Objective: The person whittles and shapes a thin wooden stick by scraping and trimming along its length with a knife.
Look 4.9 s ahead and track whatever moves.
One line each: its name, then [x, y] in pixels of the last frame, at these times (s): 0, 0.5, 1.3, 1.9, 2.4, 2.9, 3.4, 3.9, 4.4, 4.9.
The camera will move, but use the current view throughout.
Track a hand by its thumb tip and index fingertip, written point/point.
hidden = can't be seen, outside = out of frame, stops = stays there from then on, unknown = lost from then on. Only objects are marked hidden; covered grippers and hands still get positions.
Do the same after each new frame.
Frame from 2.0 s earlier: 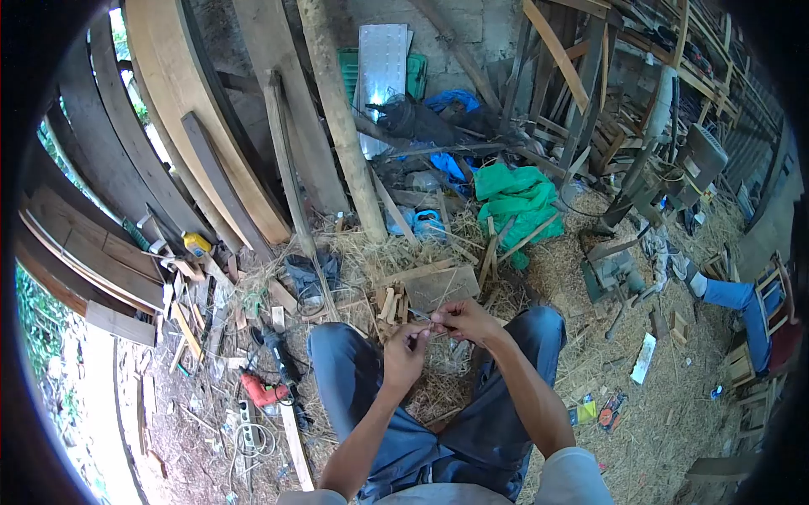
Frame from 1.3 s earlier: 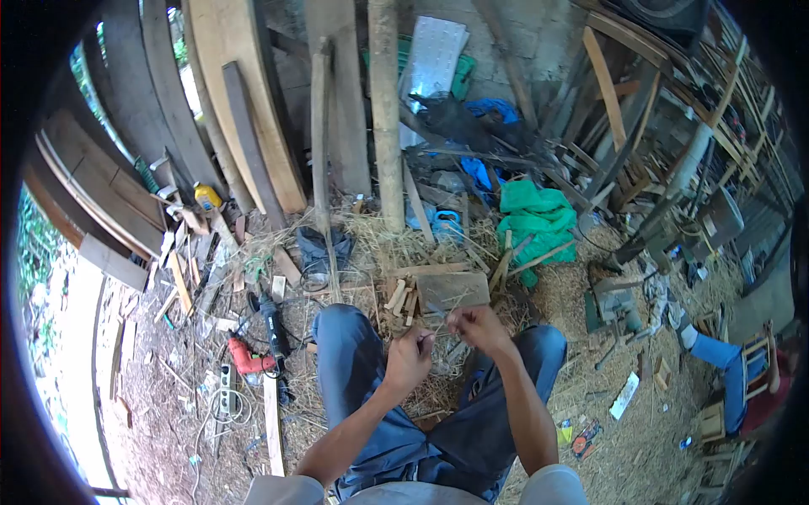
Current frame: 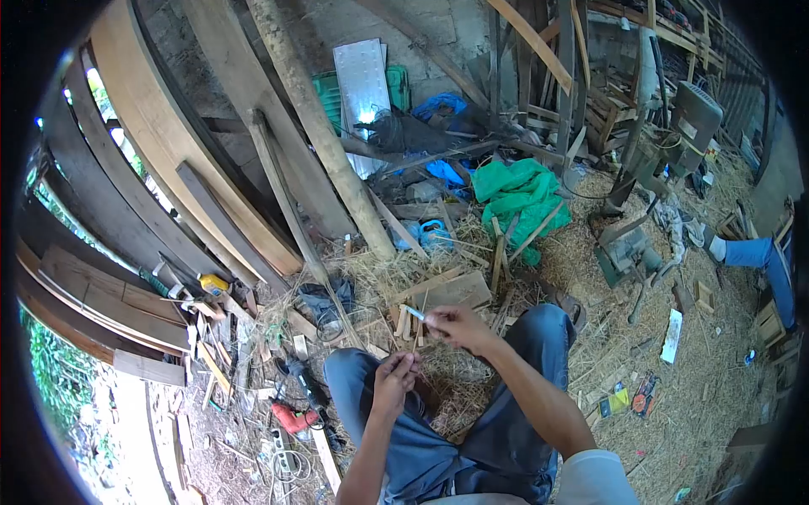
knife with dark handle: [440, 327] [463, 302] [434, 322] [430, 320] [443, 311] [464, 297] [440, 312] [451, 314] [444, 331] [479, 299]
thin wooden stick: [421, 323] [439, 330] [419, 315] [410, 310] [417, 324] [415, 316] [417, 316] [434, 322] [432, 316] [425, 328]
left hand: [409, 355]/[417, 356] [425, 355]/[432, 357] [407, 340]/[413, 342] [402, 333]/[409, 337] [405, 341]/[414, 346] [402, 342]/[408, 347] [409, 345]/[406, 340] [423, 348]/[422, 347] [420, 347]/[419, 345] [410, 360]/[410, 357]
right hand: [430, 316]/[427, 324] [454, 295]/[457, 307] [419, 314]/[423, 317] [421, 314]/[423, 320] [434, 303]/[436, 310] [454, 275]/[449, 280] [431, 298]/[426, 305] [441, 301]/[443, 311] [427, 321]/[429, 332] [465, 274]/[461, 287]

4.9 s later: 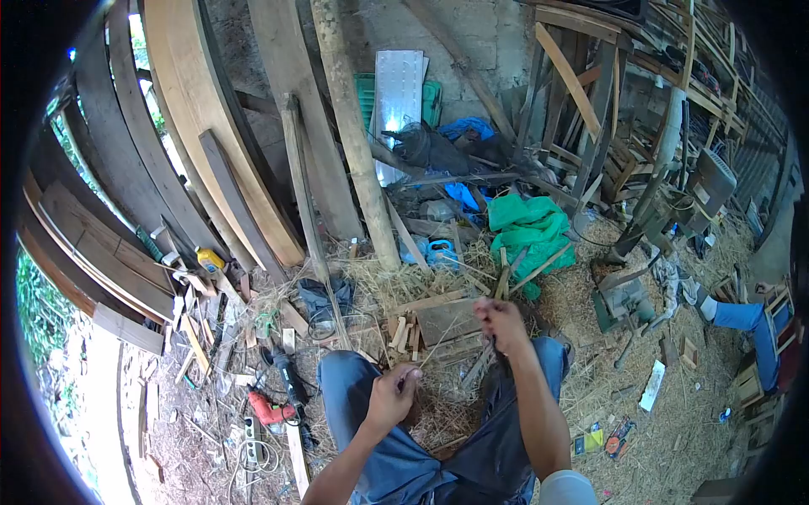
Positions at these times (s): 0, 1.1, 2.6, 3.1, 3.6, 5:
knife with dark handle: [489, 324] [449, 345] [502, 292] [468, 279] [453, 274] [467, 272]
thin wooden stick: [436, 345] [436, 339] [411, 326] hidden hidden hidden
left hand: [417, 373]/[417, 370] [429, 352]/[432, 353] [400, 340]/[400, 340] [417, 272]/[420, 275] [431, 272]/[431, 268] [423, 277]/[421, 273]
right hand: [480, 299]/[474, 310] [438, 333]/[442, 344] [486, 275]/[483, 283] [462, 259]/[458, 261] [443, 257]/[443, 266] [461, 255]/[456, 263]

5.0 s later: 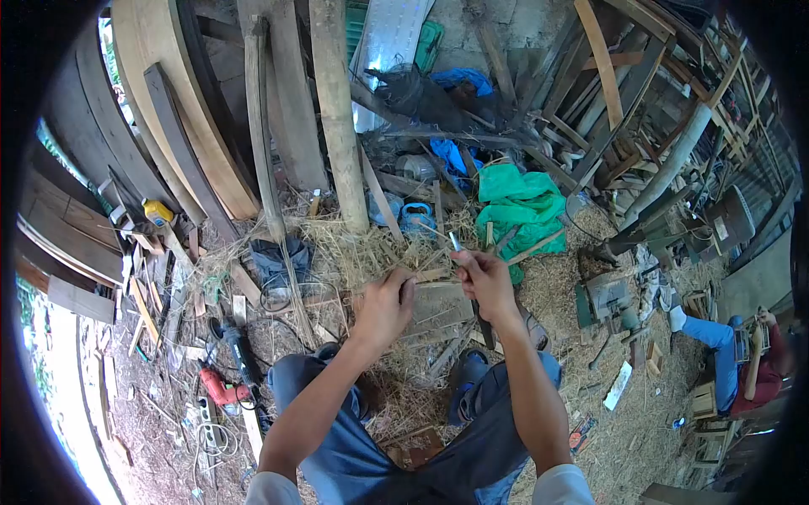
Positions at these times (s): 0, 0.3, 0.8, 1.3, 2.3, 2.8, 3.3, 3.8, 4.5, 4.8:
knife with dark handle: [469, 276] [448, 285] [467, 276] [492, 266] [455, 343] [465, 351] [458, 360] [468, 359] [460, 363] [444, 381]
thin wooden stick: hidden hidden hidden hidden [431, 342] [438, 360] [433, 372] [405, 377] [403, 372] [416, 373]
left hand: [413, 282]/[411, 277] [421, 292]/[423, 278] [422, 299]/[432, 277] [409, 282]/[408, 274] [419, 357]/[419, 352] [429, 378]/[426, 374] [422, 388]/[418, 386] [392, 402]/[393, 396] [392, 400]/[396, 399] [405, 398]/[409, 398]
right hand: [464, 253]/[456, 261] [442, 265]/[435, 273] [462, 251]/[458, 264] [477, 245]/[475, 251] [445, 327]/[437, 334] [455, 338]/[456, 347] [449, 347]/[445, 357] [461, 340]/[449, 341] [454, 341]/[442, 342] [431, 357]/[423, 363]

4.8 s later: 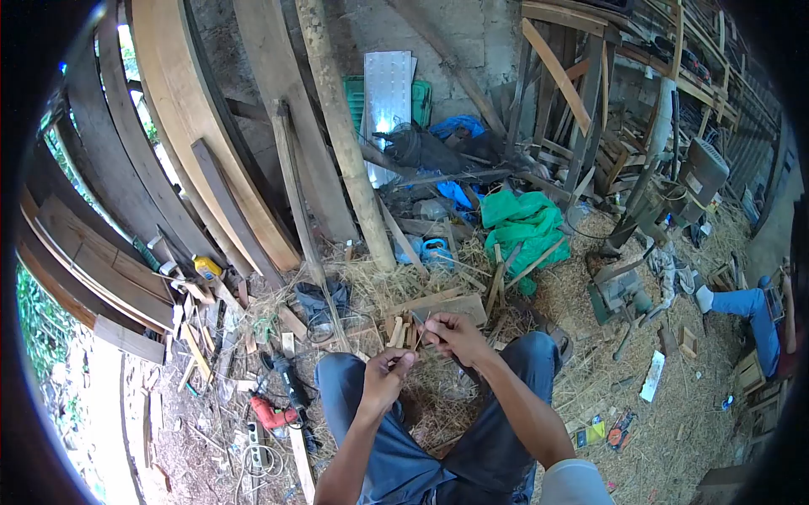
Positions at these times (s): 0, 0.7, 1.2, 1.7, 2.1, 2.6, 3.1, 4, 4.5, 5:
knife with dark handle: [442, 342] [437, 351] [478, 313] [427, 352] [435, 336] [434, 340] [429, 350] [415, 365] [442, 345] [412, 363]
thin wooden stick: [420, 336] [418, 350] [425, 352] [410, 346] [414, 346] [408, 343] [400, 354] [402, 353] [407, 353] [408, 338]
left hand: [412, 354]/[416, 356] [408, 364]/[415, 366] [411, 370]/[417, 373] [399, 364]/[409, 367] [406, 364]/[413, 366] [401, 362]/[408, 366] [390, 369]/[400, 371] [396, 370]/[402, 373] [393, 379]/[399, 381] [395, 372]/[401, 375]
right hand: [429, 322]/[425, 329] [422, 331]/[415, 333] [468, 287]/[465, 299] [415, 337]/[413, 347] [425, 322]/[423, 331] [423, 328]/[423, 338] [417, 332]/[407, 328] [402, 354]/[402, 363] [425, 326]/[422, 333] [402, 354]/[403, 360]

